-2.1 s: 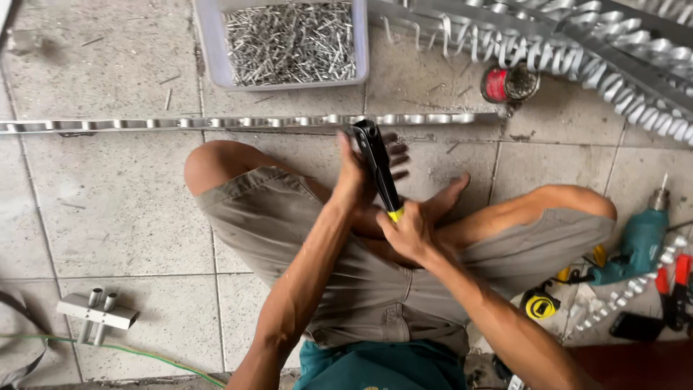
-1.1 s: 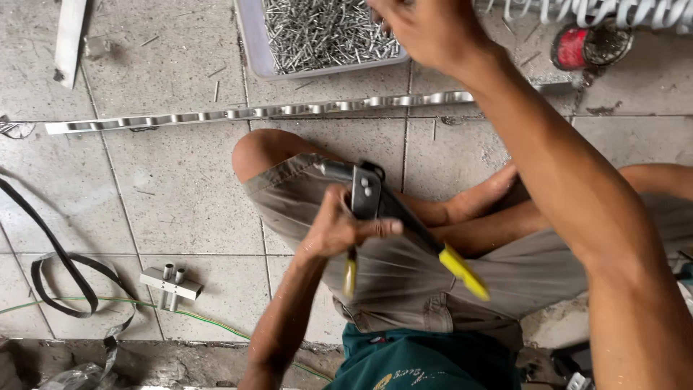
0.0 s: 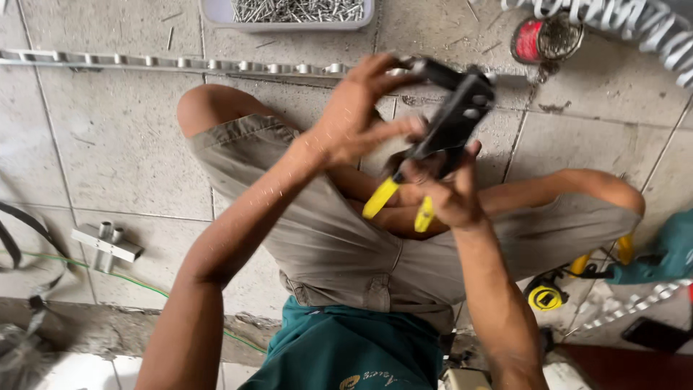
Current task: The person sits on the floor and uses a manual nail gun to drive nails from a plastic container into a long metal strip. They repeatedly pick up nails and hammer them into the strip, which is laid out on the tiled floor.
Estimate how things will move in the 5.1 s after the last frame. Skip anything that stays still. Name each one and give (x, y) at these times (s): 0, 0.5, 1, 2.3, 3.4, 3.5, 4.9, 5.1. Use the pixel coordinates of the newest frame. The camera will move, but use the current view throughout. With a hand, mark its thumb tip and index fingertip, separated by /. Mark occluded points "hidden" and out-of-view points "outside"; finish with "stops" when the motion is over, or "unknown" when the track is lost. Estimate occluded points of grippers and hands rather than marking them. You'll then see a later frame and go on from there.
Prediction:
black hand riveter with yellow grips: (444, 135) (412, 108) (368, 101) (375, 112) (376, 116) (379, 111) (311, 148) (326, 124)
long metal strip with wavy band: (249, 67) (242, 68) (228, 65) stops
silver rivet: (403, 63) (368, 69) hidden hidden hidden hidden hidden hidden
left hand: (426, 134)/(423, 76) (380, 77)/(379, 66) (329, 76)/(334, 48) (341, 62)/(376, 90) (329, 58)/(383, 77) (329, 56)/(385, 74) (321, 155)/(301, 155) (343, 145)/(303, 140)
right hand: (408, 168)/(414, 136) (403, 126)/(422, 107) (371, 127)/(384, 63) (388, 156)/(401, 152) (386, 153)/(397, 158) (389, 148)/(398, 153) unknown

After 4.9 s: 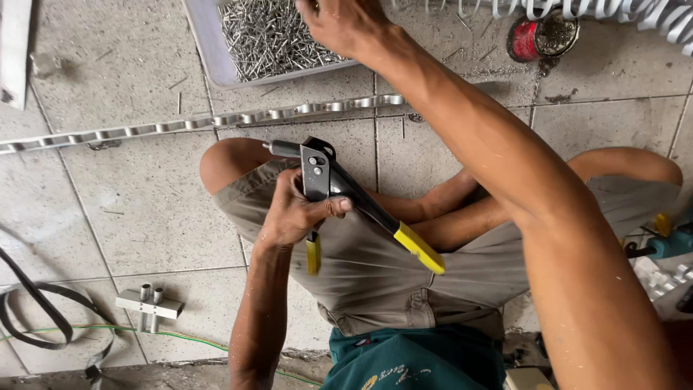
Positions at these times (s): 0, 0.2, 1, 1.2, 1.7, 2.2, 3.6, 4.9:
black hand riveter with yellow grips: (341, 195) (352, 170) (405, 195) (409, 194) (507, 159) (422, 136) (395, 144) (396, 144)
long metal strip with wavy band: (233, 119) (233, 119) (233, 119) (233, 119) (233, 119) (223, 121) (200, 124) (200, 124)
silver rivet: hidden hidden hidden hidden (440, 92) (376, 102) hidden hidden
left hand: (352, 200)/(332, 203) (371, 186)/(332, 190) (426, 192)/(407, 195) (427, 194)/(413, 194) (406, 137)/(390, 96) (379, 105)/(378, 97) (353, 103)/(390, 116) (346, 108)/(387, 121)

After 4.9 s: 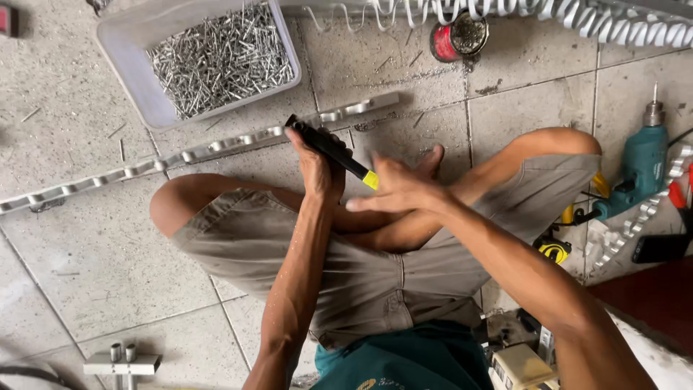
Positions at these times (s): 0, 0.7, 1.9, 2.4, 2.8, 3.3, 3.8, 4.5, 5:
black hand riveter with yellow grips: (338, 155) (309, 174) (294, 198) (350, 198) (355, 195) (356, 199) (359, 199) (367, 154) (341, 150)
long metal strip with wavy band: (168, 163) (168, 163) (168, 163) (168, 163) (168, 163) (168, 163) (168, 163) (136, 176) (111, 180)
silver rivet: hidden hidden hidden (401, 186) (360, 187) (322, 188) (293, 189) (310, 125) hidden
left hand: (282, 128)/(325, 134) (250, 158)/(309, 137) (312, 211)/(283, 220) (356, 199)/(342, 205) (364, 202)/(345, 202) (366, 200)/(345, 208) (397, 221)/(345, 240) (316, 127)/(312, 120) (291, 130)/(286, 124)
right hand: (349, 194)/(367, 158) (331, 206)/(345, 207) (247, 70)/(269, 92) (397, 181)/(418, 165) (391, 173)/(424, 175) (381, 175)/(408, 175) (381, 206)/(384, 207) (371, 187)/(384, 198) (352, 171)/(370, 171)

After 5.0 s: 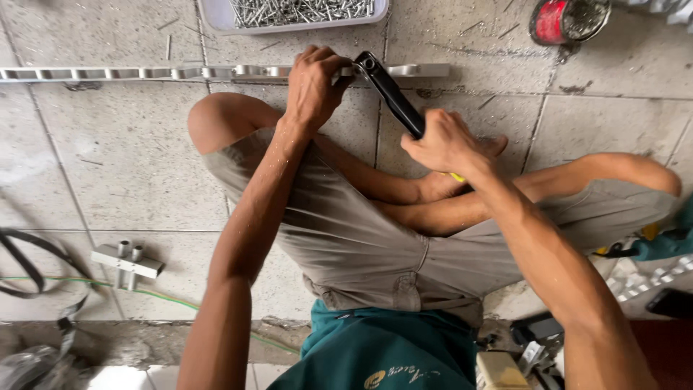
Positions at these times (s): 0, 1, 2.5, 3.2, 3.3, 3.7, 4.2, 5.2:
black hand riveter with yellow grips: (403, 110) (387, 109) (373, 126) (350, 200) (353, 209) (383, 157) (456, 164) (449, 159)
silver rivet: hidden hidden hidden hidden hidden hidden (568, 178) (380, 140)
left hand: (356, 75)/(353, 65) (341, 69)/(388, 90) (311, 86)/(383, 83) (349, 203)/(320, 169) (355, 214)/(345, 207) (403, 181)/(371, 175) (452, 175)/(440, 161) (534, 204)/(488, 144)
right hand: (407, 136)/(425, 142) (401, 151)/(415, 151) (387, 165)/(403, 172) unknown

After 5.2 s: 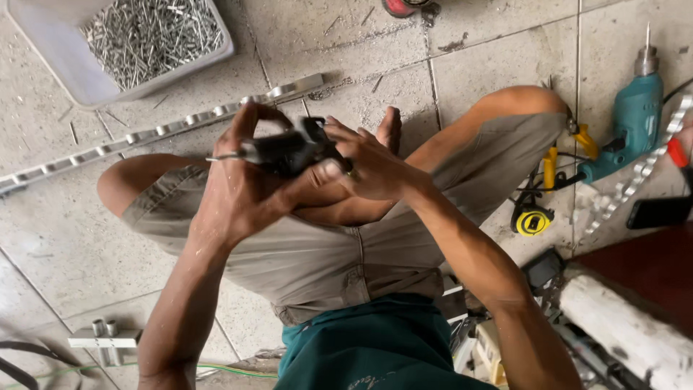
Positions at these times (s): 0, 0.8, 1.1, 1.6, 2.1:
black hand riveter with yellow grips: (303, 154) (313, 117) (307, 119) (291, 114) (285, 119)
long metal strip with wavy band: (97, 153) (82, 159) (77, 158) (85, 152) (68, 152)
silver rivet: (224, 157) (252, 92) (250, 97) hidden hidden
left hand: (337, 172)/(289, 132) (265, 100)/(256, 95) (267, 100)/(259, 92) (250, 102)/(241, 86) (229, 93)/(274, 102)
right hand: (330, 165)/(310, 156) (322, 144)/(336, 138) (315, 145)/(326, 141) (304, 134)/(321, 119) (321, 146)/(331, 138)

